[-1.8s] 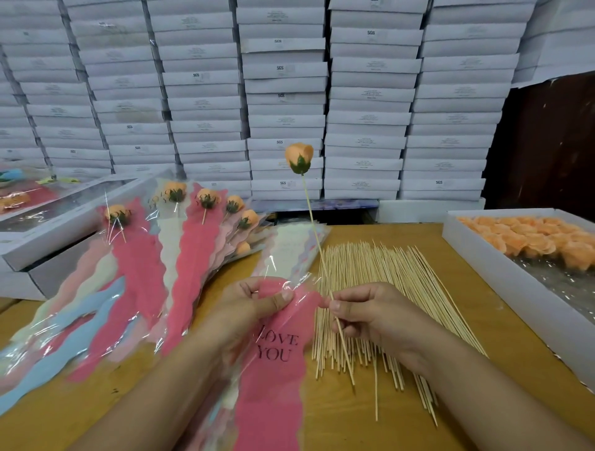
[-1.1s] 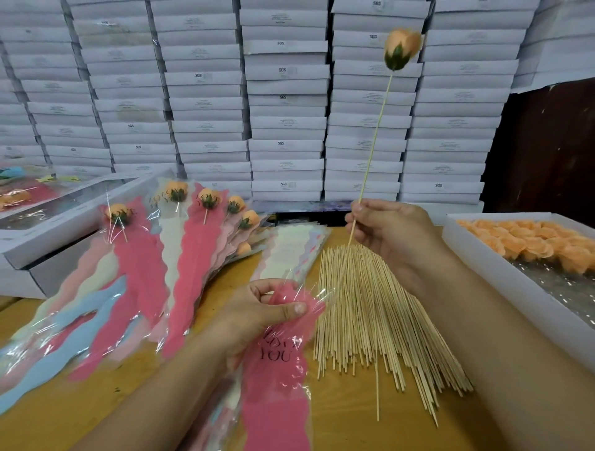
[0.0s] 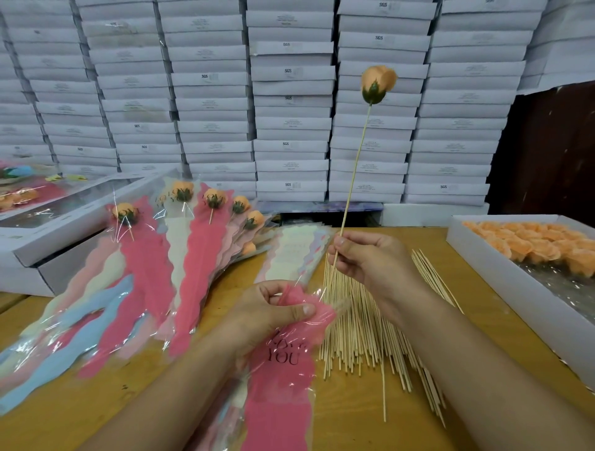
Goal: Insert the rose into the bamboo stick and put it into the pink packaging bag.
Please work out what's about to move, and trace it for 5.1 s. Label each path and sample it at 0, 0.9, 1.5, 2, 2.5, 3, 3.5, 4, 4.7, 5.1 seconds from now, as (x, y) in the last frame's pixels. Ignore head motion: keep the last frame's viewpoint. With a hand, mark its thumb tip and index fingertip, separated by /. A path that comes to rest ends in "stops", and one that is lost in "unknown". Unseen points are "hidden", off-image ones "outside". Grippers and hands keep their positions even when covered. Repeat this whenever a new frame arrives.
orange rose on a bamboo stick: (377, 86) (387, 89) (363, 93) (358, 129) (372, 145) (333, 186) (344, 204) (315, 237) (312, 271) (310, 281)
pink packaging bag: (281, 389) (285, 394) (282, 395) (280, 395) (284, 396) (280, 395) (280, 398) (280, 398) (278, 399) (292, 397)
left hand: (317, 321)/(314, 298) (316, 302)/(322, 305) (313, 293)/(320, 304) (312, 302)/(313, 297) (318, 313)/(318, 308) (311, 291)/(312, 297) (316, 299)/(318, 301) (309, 291)/(314, 292) (313, 302)/(318, 302) (313, 298)/(317, 310)
right hand: (333, 241)/(330, 238) (314, 236)/(313, 234) (314, 248)/(311, 247) (307, 268)/(306, 262) (343, 202)/(342, 189) (317, 252)/(301, 242) (337, 227)/(327, 217) (329, 252)/(310, 244) (315, 259)/(308, 253) (311, 273)/(308, 269)

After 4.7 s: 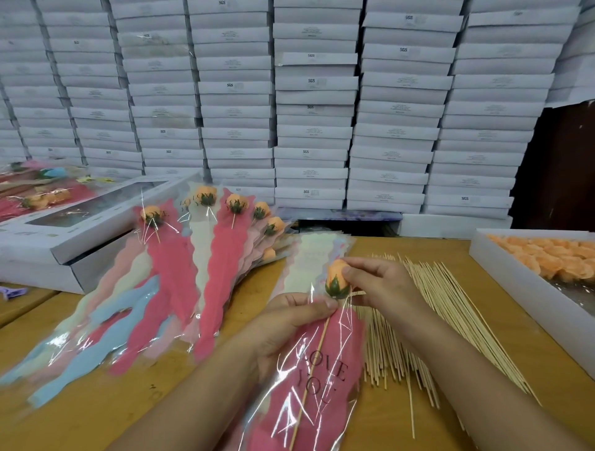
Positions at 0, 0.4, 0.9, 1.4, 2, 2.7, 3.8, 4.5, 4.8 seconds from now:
orange rose on a bamboo stick: (338, 280) (337, 290) (339, 297) (334, 315) (331, 321) (321, 349) (326, 299) (305, 228) (237, 219)
pink packaging bag: (305, 407) (319, 406) (310, 402) (309, 398) (305, 399) (312, 391) (340, 376) (332, 326) (298, 304)
left hand: (340, 311)/(345, 312) (340, 307)/(343, 320) (336, 302)/(338, 314) (332, 303)/(338, 308) (326, 301)/(329, 301) (326, 303)/(336, 300) (307, 270)/(307, 268) (337, 304)/(337, 305) (283, 274)/(285, 279)
right hand: (341, 268)/(336, 262) (337, 282)/(336, 278) (340, 290)/(337, 278) (338, 289)/(321, 298) (339, 283)/(323, 296) (331, 292)/(318, 317) (328, 328)/(326, 305) (342, 284)/(333, 289) (319, 332)/(320, 347)

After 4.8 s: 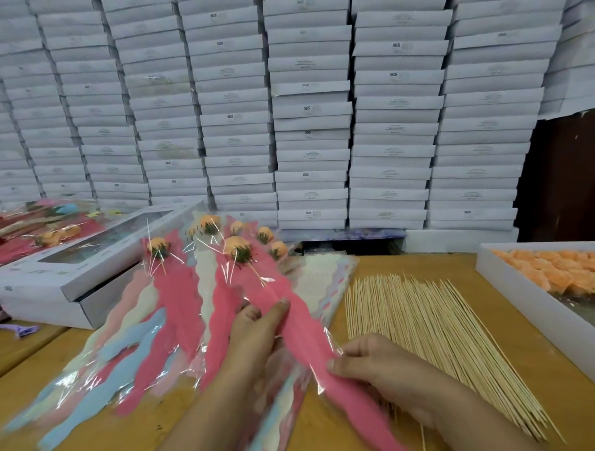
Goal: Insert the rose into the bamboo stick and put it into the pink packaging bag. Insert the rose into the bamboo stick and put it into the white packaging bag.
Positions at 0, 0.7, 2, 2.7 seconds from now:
orange rose on a bamboo stick: (238, 251) (258, 209) (176, 231) (176, 231)
pink packaging bag: (302, 335) (308, 301) (165, 307) (165, 307)
left hand: (286, 303)/(289, 307) (336, 337)/(334, 341) (274, 309)/(277, 282) (321, 367)/(314, 321)
right hand: (323, 365)/(325, 381) (327, 349)/(323, 361) (356, 328)/(346, 316) (454, 280)/(441, 276)

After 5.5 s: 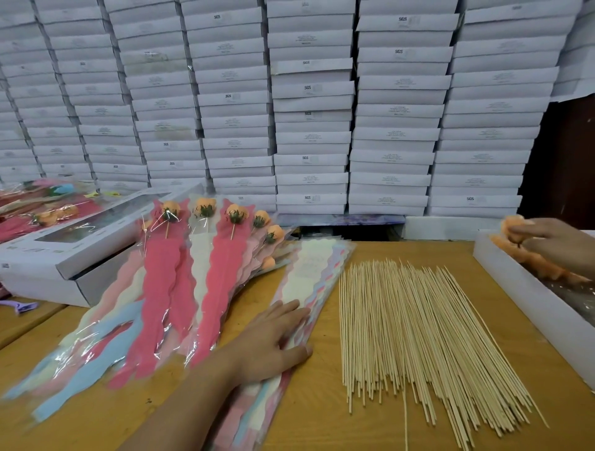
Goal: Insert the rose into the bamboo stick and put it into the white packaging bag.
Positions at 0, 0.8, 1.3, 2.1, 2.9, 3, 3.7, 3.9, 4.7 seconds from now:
orange rose head: (513, 227) (293, 302) (273, 284) (275, 285) (250, 276) (241, 276) stops
bamboo stick: hidden hidden hidden hidden (396, 300) (392, 311) (346, 313) (345, 315) (343, 318)
left hand: (309, 344)/(309, 304) (312, 308)/(309, 318) (285, 283)/(290, 288) (281, 279)/(291, 282) (260, 275)/(272, 277) (250, 270)/(264, 274) (242, 269)/(261, 277) (246, 269)/(266, 277) (248, 270)/(267, 275)
right hand: (508, 240)/(494, 238) (323, 325)/(309, 303) (384, 321)/(390, 313) (391, 324)/(412, 343) (408, 310)/(392, 304) (399, 311)/(385, 305) (389, 322)/(376, 317) (386, 323)/(374, 317) (376, 325)/(374, 341)

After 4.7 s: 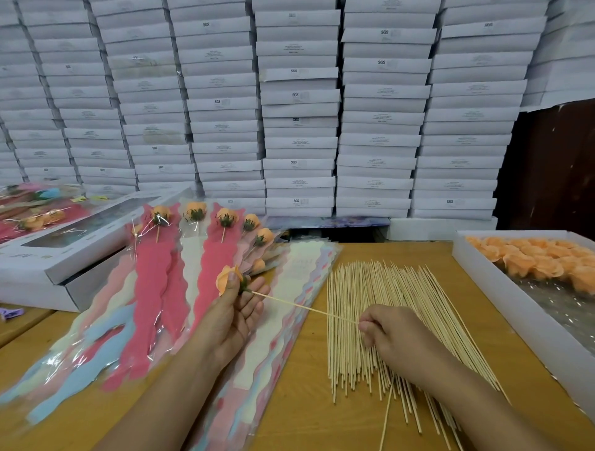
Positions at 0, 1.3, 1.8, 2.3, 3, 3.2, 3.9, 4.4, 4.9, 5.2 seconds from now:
orange rose head: (231, 281) (240, 275) (240, 276) (269, 223) (326, 167) (325, 162) (336, 152) (338, 149) (355, 162) (385, 174)
bamboo stick: (330, 315) (334, 306) (335, 305) (356, 288) (378, 259) (378, 259) (385, 258) (388, 258) (389, 264) (391, 270)
white packaging bag: (275, 310) (275, 310) (275, 310) (275, 310) (280, 310) (279, 312) (279, 330) (306, 319) (310, 323) (325, 347)
left hand: (239, 272)/(257, 276) (251, 280)/(243, 267) (249, 280)/(245, 272) (266, 296)/(252, 282) (264, 316)/(261, 298) (263, 311)/(268, 311) (248, 330)/(263, 321) (309, 299)/(295, 289) (307, 303)/(301, 303) (322, 324)/(326, 318)
right hand: (361, 321)/(358, 336) (363, 317)/(366, 323) (364, 315)/(367, 323) (370, 305)/(367, 306) (386, 289)/(382, 279) (385, 288)/(381, 279) (391, 283)/(386, 273) (392, 282)/(387, 273) (387, 286)/(378, 276) (384, 291)/(372, 287)

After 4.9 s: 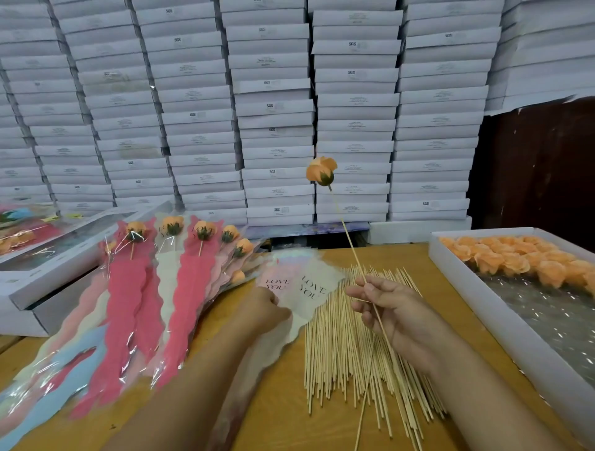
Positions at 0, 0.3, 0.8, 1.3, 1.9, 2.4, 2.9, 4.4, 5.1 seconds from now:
orange rose head: (322, 171) (351, 182) (350, 185) (344, 182) (321, 174) (313, 180) (357, 103) (338, 151) (348, 172)
bamboo stick: (361, 270) (362, 275) (363, 279) (362, 277) (341, 271) (336, 275) (357, 204) (328, 253) (333, 271)
white packaging bag: (281, 335) (292, 358) (313, 385) (322, 393) (305, 395) (299, 399) (304, 412) (302, 414) (304, 421)
left hand: (285, 313)/(279, 313) (298, 334)/(302, 327) (317, 383)/(321, 360) (324, 396)/(332, 379) (311, 306)/(316, 301) (312, 317)/(305, 302) (321, 330)/(311, 303) (320, 331)/(315, 326) (328, 340)/(325, 324)
right hand: (359, 292)/(350, 282) (355, 297)/(345, 293) (353, 302)/(354, 295) (356, 298)/(351, 290) (336, 306)/(331, 302) (333, 309)/(325, 308) (344, 237)/(342, 235) (315, 265)/(318, 263) (341, 230)/(327, 218)

